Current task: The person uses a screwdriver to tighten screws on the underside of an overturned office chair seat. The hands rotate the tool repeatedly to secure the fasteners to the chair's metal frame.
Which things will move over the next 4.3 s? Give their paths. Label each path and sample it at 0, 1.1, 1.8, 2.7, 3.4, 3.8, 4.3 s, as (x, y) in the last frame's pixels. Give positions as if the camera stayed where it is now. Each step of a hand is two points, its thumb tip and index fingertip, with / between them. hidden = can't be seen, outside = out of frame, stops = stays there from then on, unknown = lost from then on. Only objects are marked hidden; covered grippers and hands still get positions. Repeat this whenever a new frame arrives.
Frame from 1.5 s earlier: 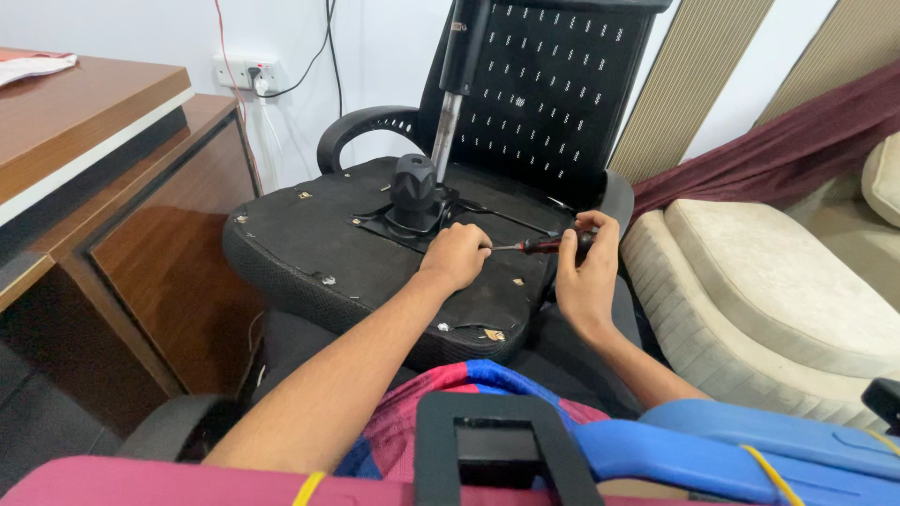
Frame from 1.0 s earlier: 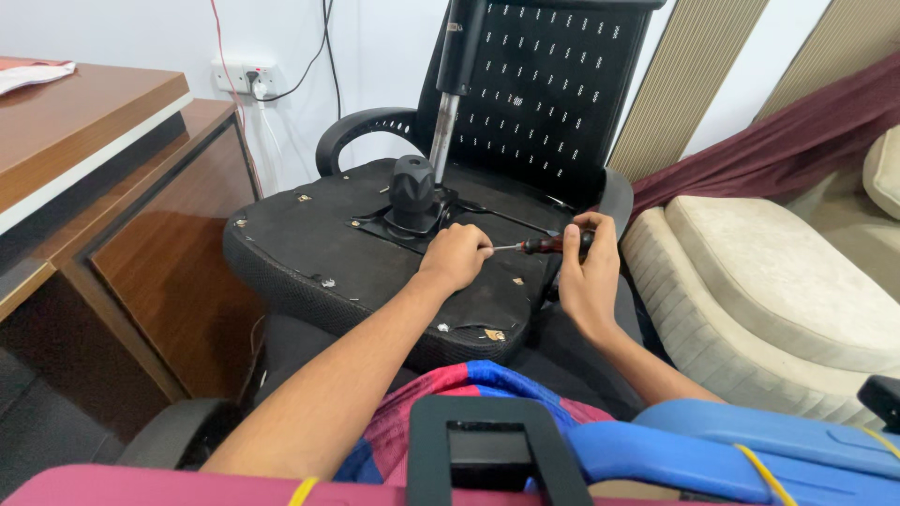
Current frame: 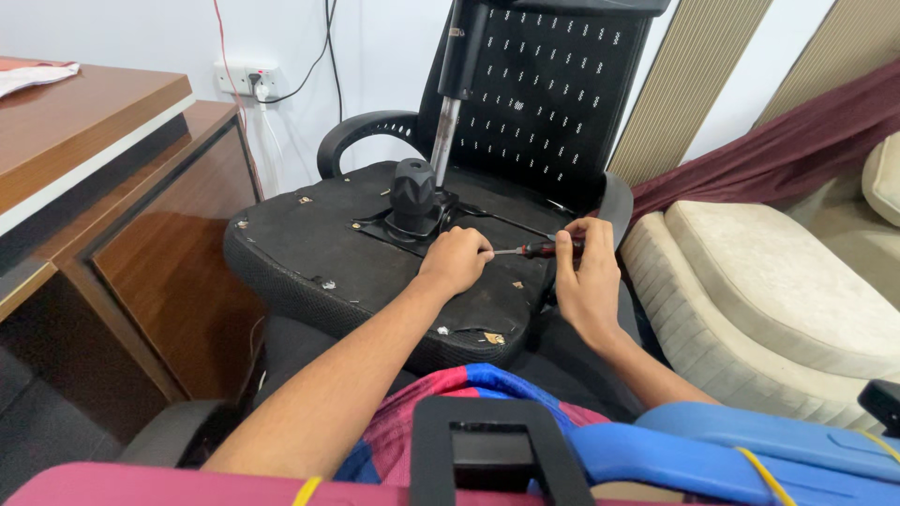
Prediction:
screwdriver with dark red handle: (541, 250) (538, 246) (540, 249) (542, 245) (513, 241) (489, 255) (483, 256)
left hand: (491, 256)/(490, 253) (488, 255)/(486, 252) (490, 255)/(491, 251) (488, 254)/(485, 252) (422, 243)/(430, 229) (422, 256)/(419, 243) (427, 247)/(424, 242)
right hand: (563, 235)/(572, 232) (560, 232)/(570, 225) (565, 236)/(571, 226) (553, 232)/(588, 217) (523, 226)/(542, 221) (492, 246)/(512, 236) (477, 254)/(495, 242)

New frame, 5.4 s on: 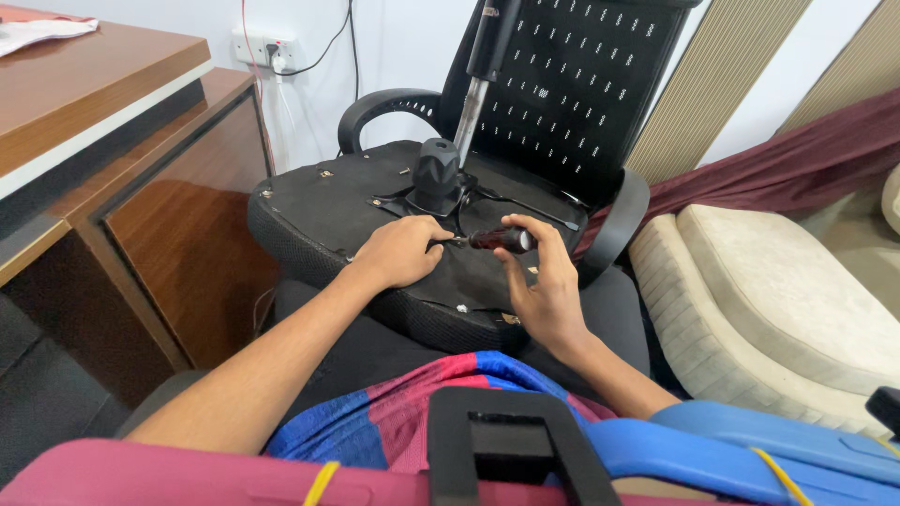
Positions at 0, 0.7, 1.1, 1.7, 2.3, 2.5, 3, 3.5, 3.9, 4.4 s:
right hand: (499, 253)/(515, 220) (510, 249)/(527, 219) (507, 256)/(521, 238) (514, 250)/(536, 215) (511, 247)/(522, 232) (509, 257)/(530, 225) (508, 256)/(527, 230) (518, 255)/(536, 218) (509, 251)/(523, 233) (508, 258)/(527, 223)

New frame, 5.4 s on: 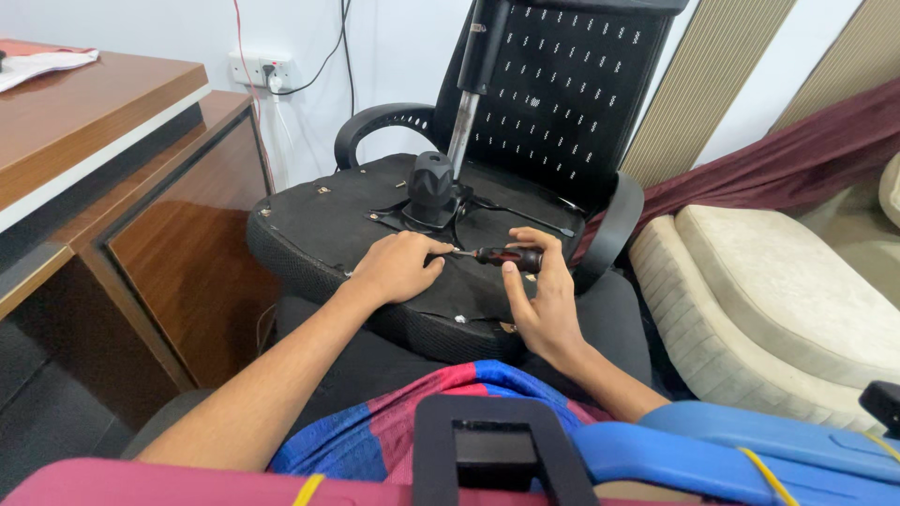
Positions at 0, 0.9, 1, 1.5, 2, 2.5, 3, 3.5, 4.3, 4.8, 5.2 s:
right hand: (509, 265)/(522, 235) (504, 259)/(514, 246) (504, 261)/(513, 247) (515, 253)/(518, 246) (522, 260)/(532, 225) (515, 252)/(517, 245) (518, 257)/(535, 220) (522, 247)/(526, 241) (512, 255)/(518, 245) (518, 259)/(526, 232) (516, 253)/(522, 242)

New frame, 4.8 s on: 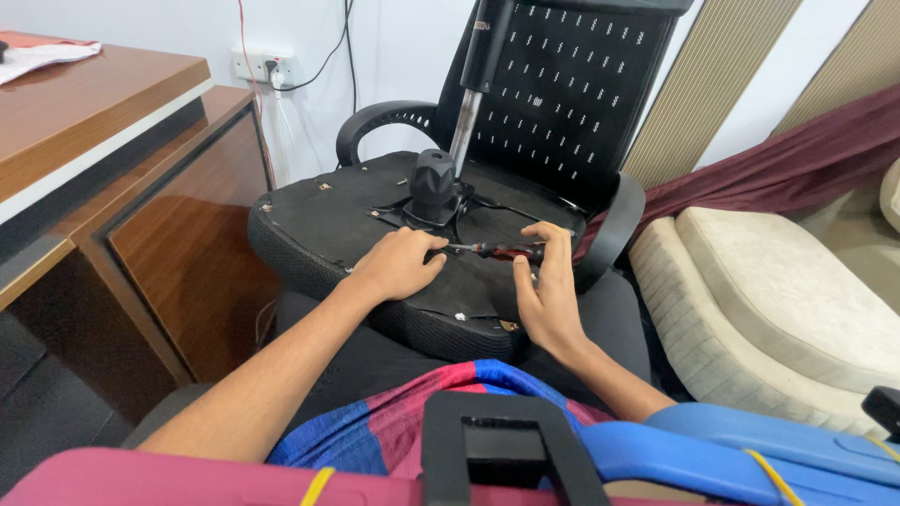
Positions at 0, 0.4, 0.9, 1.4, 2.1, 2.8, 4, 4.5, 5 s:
right hand: (520, 257)/(528, 231) (518, 252)/(524, 241) (512, 264)/(522, 235) (510, 257)/(517, 246) (508, 263)/(521, 228) (508, 254)/(516, 241) (513, 258)/(536, 227) (518, 246)/(524, 245) (504, 257)/(508, 249)

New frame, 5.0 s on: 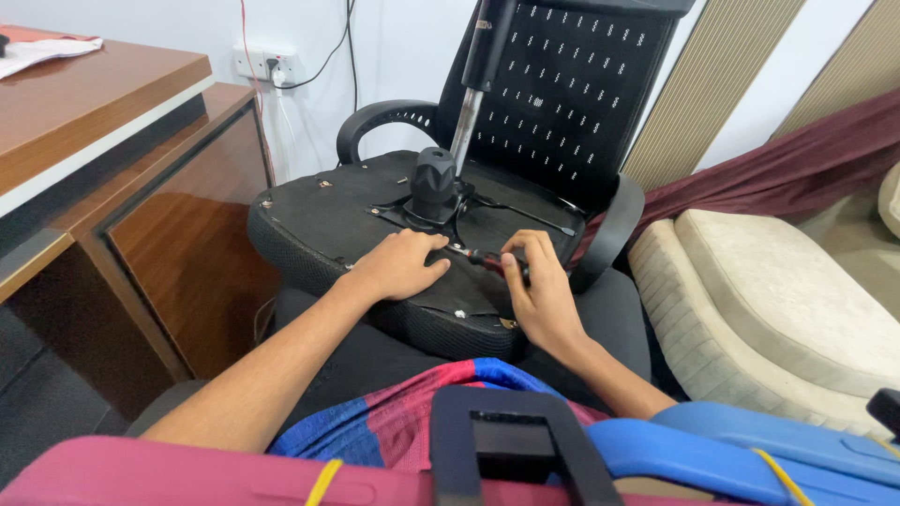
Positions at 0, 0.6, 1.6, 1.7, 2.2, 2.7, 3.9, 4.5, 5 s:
screwdriver with dark red handle: (491, 260) (495, 253) (501, 246) (501, 245) (500, 243) (496, 246) stops
right hand: (505, 256)/(509, 248) (504, 253)/(520, 242) (529, 240)/(534, 246) (527, 241)/(534, 242) (521, 253)/(536, 223) (515, 248)/(524, 232) (513, 250)/(526, 228) (518, 259)/(523, 227) (508, 266)/(518, 232)

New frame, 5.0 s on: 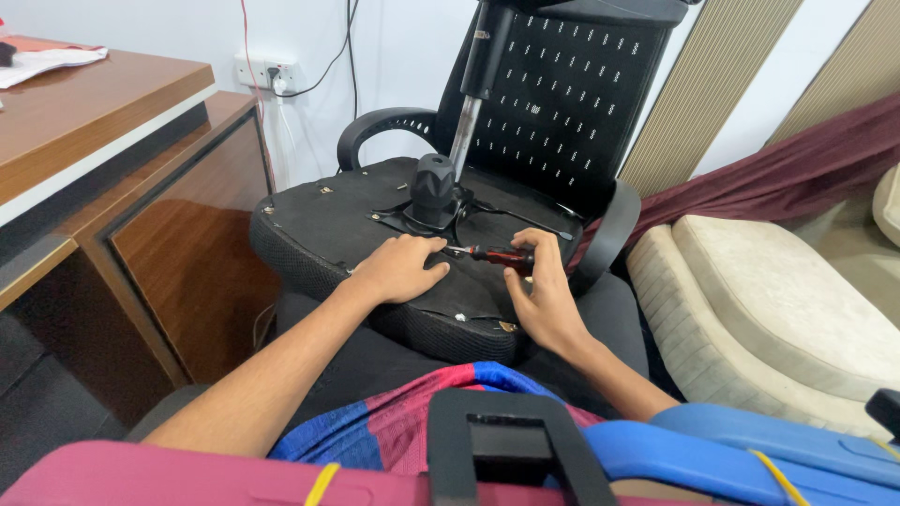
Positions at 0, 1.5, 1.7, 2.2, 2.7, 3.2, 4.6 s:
screwdriver with dark red handle: (492, 256) (490, 256) (489, 255) (488, 254) (487, 257) (484, 278) (493, 251)

